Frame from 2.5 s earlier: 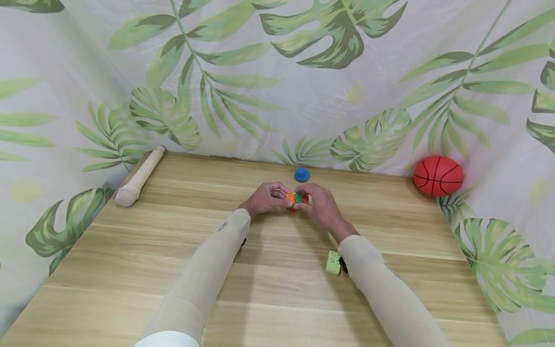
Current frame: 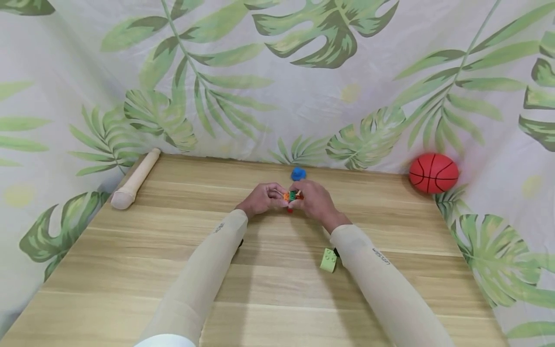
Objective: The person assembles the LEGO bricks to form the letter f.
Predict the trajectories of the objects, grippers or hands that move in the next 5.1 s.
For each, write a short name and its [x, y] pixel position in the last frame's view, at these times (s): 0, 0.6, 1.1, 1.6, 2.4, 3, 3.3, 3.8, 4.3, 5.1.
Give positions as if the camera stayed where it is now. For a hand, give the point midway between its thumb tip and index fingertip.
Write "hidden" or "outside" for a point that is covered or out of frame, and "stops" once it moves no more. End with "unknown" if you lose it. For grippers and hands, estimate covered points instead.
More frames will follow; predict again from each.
light green LEGO brick: [329, 260] [329, 260] [329, 260] [329, 260] [329, 260] [330, 255] [329, 245] [324, 229] [329, 231] [332, 231]
right hand: [279, 199] [279, 199] [281, 197] [284, 197] [316, 236] [312, 247] [311, 241] [308, 230] [312, 229] [318, 233]

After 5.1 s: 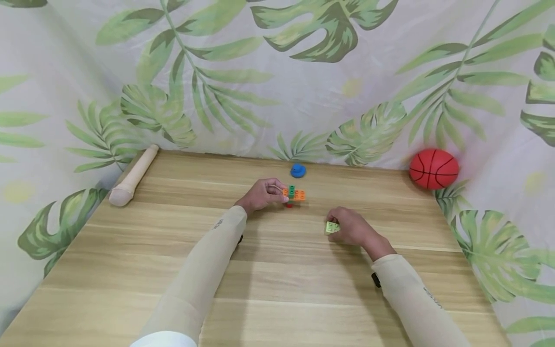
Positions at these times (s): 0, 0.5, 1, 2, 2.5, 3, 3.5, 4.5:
light green LEGO brick: [332, 227] [331, 225] [318, 217] [300, 188] stops
right hand: [318, 230] [315, 229] [304, 218] [287, 187] stops

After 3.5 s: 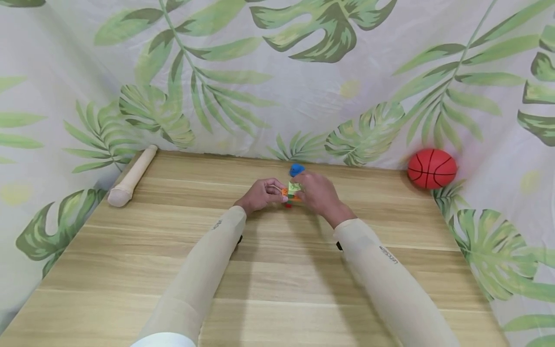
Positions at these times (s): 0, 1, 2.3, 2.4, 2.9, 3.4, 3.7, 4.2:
orange, green and red LEGO assembly: [290, 199] [290, 198] [293, 198] [294, 199] [294, 206] stops
right hand: [283, 189] [284, 190] [292, 197] [292, 198] [294, 206] [294, 205] [295, 203] [297, 201]

